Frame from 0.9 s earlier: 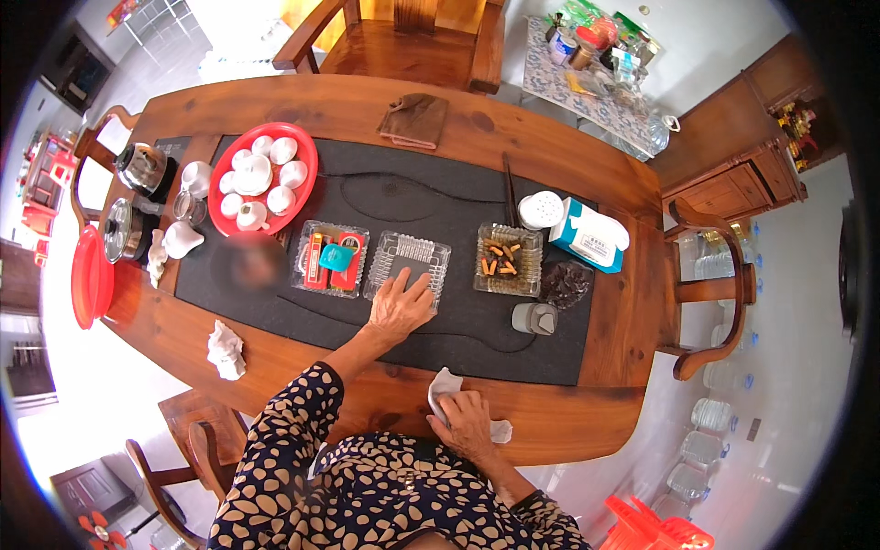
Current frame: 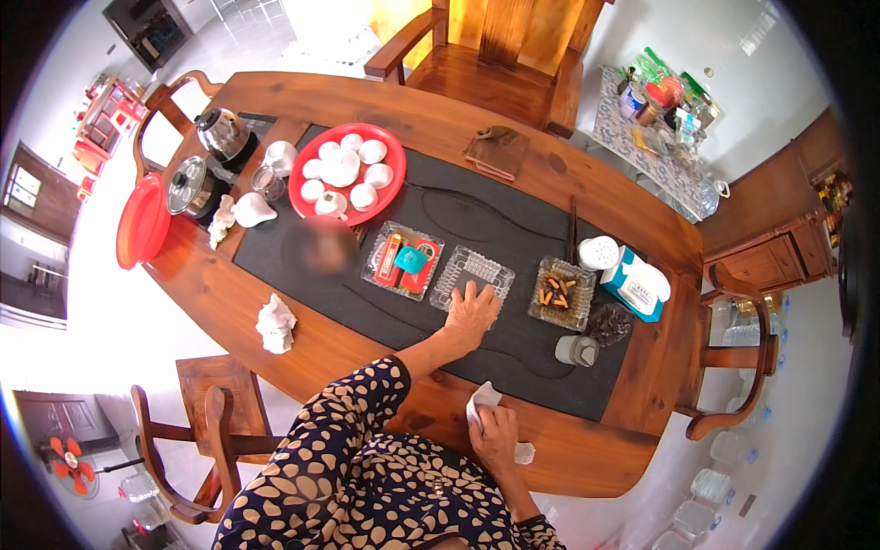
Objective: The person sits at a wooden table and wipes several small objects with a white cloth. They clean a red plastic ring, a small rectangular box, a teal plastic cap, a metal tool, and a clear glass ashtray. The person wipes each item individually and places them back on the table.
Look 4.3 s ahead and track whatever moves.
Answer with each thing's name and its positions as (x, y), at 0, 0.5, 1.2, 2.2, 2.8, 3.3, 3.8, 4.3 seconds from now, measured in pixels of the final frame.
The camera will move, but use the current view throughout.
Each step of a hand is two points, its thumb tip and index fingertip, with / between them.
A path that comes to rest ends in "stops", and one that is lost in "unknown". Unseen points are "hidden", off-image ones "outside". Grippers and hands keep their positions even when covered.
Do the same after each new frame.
small jar with gray lid: (577, 351) (577, 351) (577, 351) (570, 350) (549, 392) (461, 420) (389, 469) (371, 462)
white wiping cloth: (487, 406) (487, 405) (478, 409) (540, 435) (573, 388) (495, 430) (433, 476) (418, 457)
left hand: (475, 325)/(488, 302) (473, 323)/(482, 298) (471, 320)/(478, 286) (568, 364)/(571, 328) (555, 409)/(547, 349) (473, 441)/(467, 373) (403, 483)/(422, 435) (393, 484)/(387, 411)
right hand: (473, 421)/(477, 410) (475, 420)/(480, 408) (467, 434)/(468, 412) (532, 441)/(538, 430) (580, 385)/(583, 368) (493, 443)/(499, 422) (442, 489)/(432, 468) (427, 470)/(415, 453)

